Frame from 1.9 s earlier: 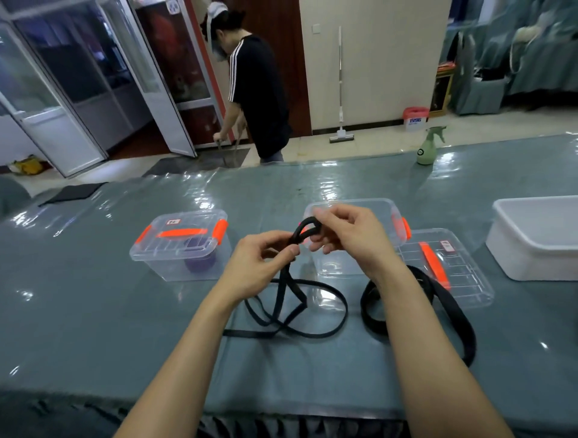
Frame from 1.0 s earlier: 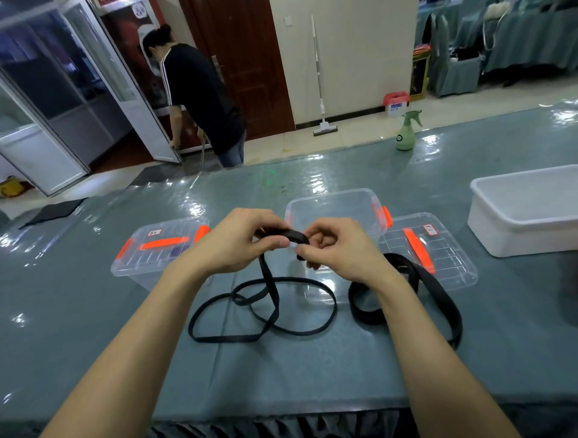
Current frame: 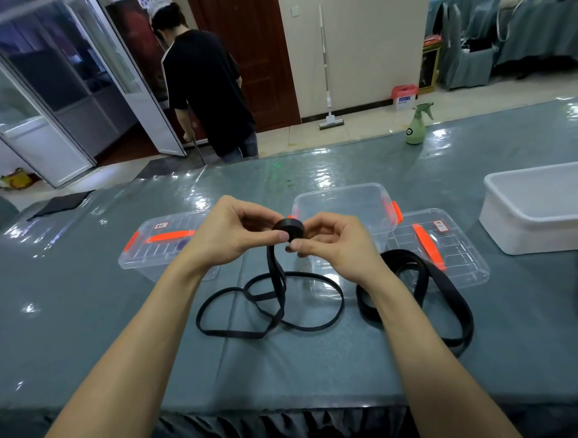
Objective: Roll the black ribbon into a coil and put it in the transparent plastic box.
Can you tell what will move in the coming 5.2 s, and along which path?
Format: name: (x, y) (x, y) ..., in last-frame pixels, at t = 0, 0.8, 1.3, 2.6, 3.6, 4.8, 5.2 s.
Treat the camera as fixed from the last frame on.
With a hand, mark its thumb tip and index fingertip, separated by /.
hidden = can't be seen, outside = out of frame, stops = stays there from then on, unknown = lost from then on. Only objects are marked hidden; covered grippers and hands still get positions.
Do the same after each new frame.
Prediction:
narrow black ribbon: (275, 262) (314, 237) (320, 254) (322, 219) (347, 194) (344, 197) (319, 262)
left hand: (287, 236)/(288, 222) (319, 215)/(319, 202) (330, 236)/(333, 226) (315, 223)/(317, 212) (340, 211)/(340, 195) (334, 215)/(336, 197) (319, 260)/(305, 252)
right hand: (292, 245)/(297, 236) (334, 203)/(339, 202) (340, 244)/(345, 216) (327, 220)/(336, 216) (351, 202)/(353, 198) (352, 202)/(357, 200) (318, 265)/(324, 252)

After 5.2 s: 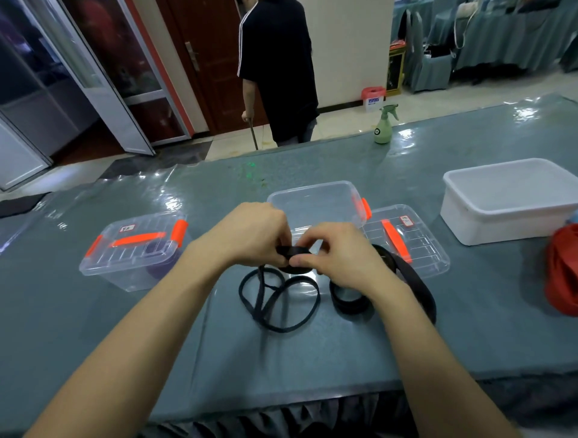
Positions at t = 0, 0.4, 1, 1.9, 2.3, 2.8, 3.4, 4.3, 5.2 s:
narrow black ribbon: (291, 259) (296, 243) (281, 240) (289, 205) (281, 236) (276, 256) (302, 201) (286, 239) (291, 216)
left hand: (291, 257)/(276, 250) (285, 246)/(289, 232) (267, 244)/(271, 233) (277, 233)/(278, 213) (271, 244)/(275, 236) (263, 253)/(252, 245) (288, 218)/(287, 199) (279, 242)/(278, 227) (276, 225)/(273, 213)
right hand: (290, 262)/(296, 249) (300, 245)/(302, 238) (278, 253)/(285, 228) (307, 205)/(298, 205) (285, 247)/(286, 230) (276, 271)/(281, 258) (306, 212)/(306, 206) (288, 247)/(293, 240) (297, 219)/(304, 206)

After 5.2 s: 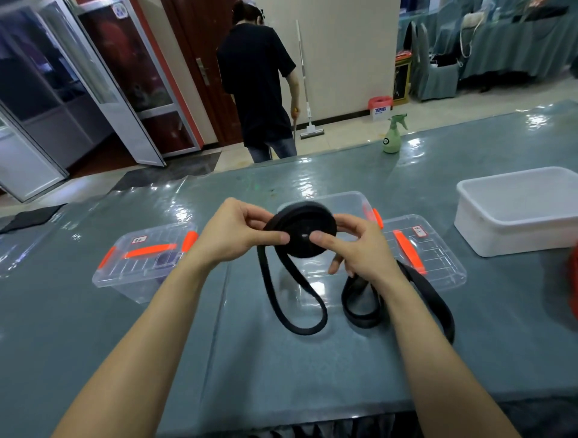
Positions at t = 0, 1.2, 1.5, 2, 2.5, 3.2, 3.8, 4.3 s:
narrow black ribbon: (303, 229) (299, 220) (290, 239) (279, 263) (287, 249) (316, 244) (302, 258) (281, 271)
left hand: (289, 238)/(286, 226) (280, 219)/(278, 203) (281, 230)/(278, 221) (285, 256)/(287, 245) (277, 254)/(276, 240) (265, 283)/(259, 268) (302, 308)/(280, 267) (217, 257)/(212, 258)
right hand: (311, 233)/(316, 219) (314, 218)/(315, 217) (300, 241)/(303, 232) (282, 268)/(287, 266) (292, 257)/(293, 251) (310, 267)/(335, 215) (302, 277)/(316, 229) (288, 297)/(289, 245)

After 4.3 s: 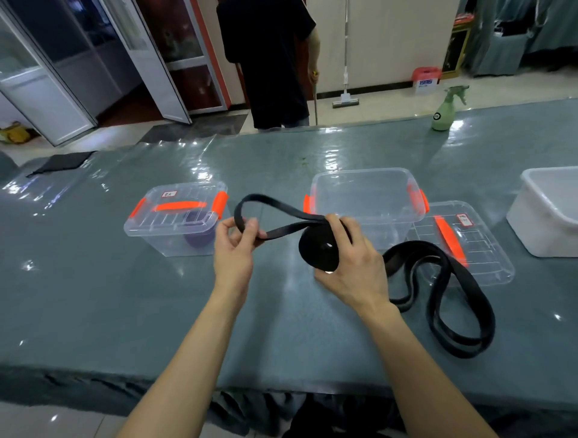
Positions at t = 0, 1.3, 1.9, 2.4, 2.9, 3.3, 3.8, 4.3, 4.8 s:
narrow black ribbon: (319, 244) (218, 236) (225, 241) (240, 237) (336, 171) (383, 176) (346, 206) (346, 190) (362, 178)
left hand: (254, 221)/(248, 222) (195, 227)/(201, 202) (205, 230)/(209, 222) (231, 222)/(236, 218) (294, 183)/(296, 177) (372, 183)/(365, 183) (338, 202)/(327, 195) (342, 179)/(336, 172) (359, 148)/(352, 148)
right hand: (322, 272)/(330, 217) (231, 253)/(213, 202) (225, 244)/(230, 233) (236, 243)/(243, 224) (339, 177)/(343, 174) (393, 178)/(385, 188) (356, 196)/(356, 195) (357, 191)/(359, 189) (374, 170)/(372, 175)

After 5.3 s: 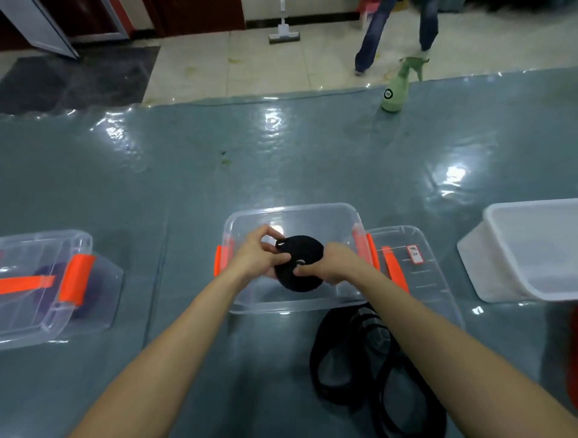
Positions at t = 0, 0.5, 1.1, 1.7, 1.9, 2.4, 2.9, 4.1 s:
wide black ribbon: (375, 366) (375, 366) (375, 366) (375, 366) (370, 355) (256, 379) (237, 383) (182, 377)
left hand: (287, 259)/(281, 242) (288, 264)/(280, 250) (285, 268)/(270, 255) (360, 362)/(343, 352) (336, 396)/(339, 379) (128, 436)/(139, 412) (264, 437)/(266, 397) (305, 388)/(250, 229)
right hand: (295, 271)/(319, 270) (288, 289)/(312, 247) (303, 259)/(312, 255) (397, 377)/(451, 371) (384, 396)/(426, 381) (325, 404)/(324, 367) (339, 430)/(344, 423) unknown

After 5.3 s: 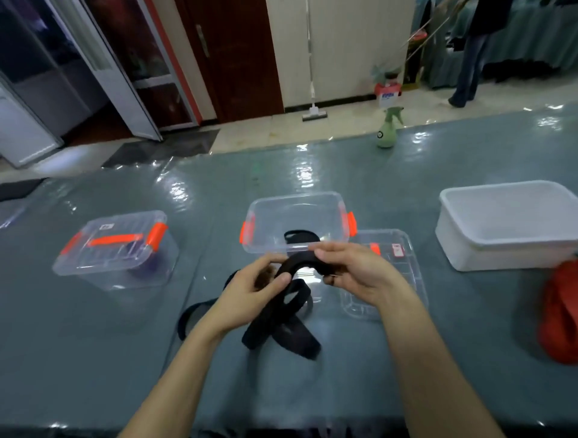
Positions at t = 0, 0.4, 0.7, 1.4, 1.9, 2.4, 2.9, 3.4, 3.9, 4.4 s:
wide black ribbon: (278, 303) (278, 302) (270, 298) (259, 307) (270, 310) (269, 315) (261, 308) (251, 306) (256, 300) (251, 309)
left hand: (288, 275)/(293, 263) (285, 282)/(288, 262) (281, 277)/(287, 260) (279, 280)/(282, 267) (285, 283)/(293, 258) (281, 290)/(287, 272) (271, 281)/(278, 260) (265, 278)/(268, 256) (270, 265)/(274, 245) (263, 287)/(269, 271)
right hand: (314, 257)/(306, 252) (304, 255)/(298, 254) (299, 251)/(294, 247) (287, 289)/(292, 276) (298, 284)/(300, 264) (286, 297)/(292, 265) (279, 284)/(284, 266) (274, 280)/(279, 261) (276, 268)/(276, 256) (270, 290)/(276, 260)

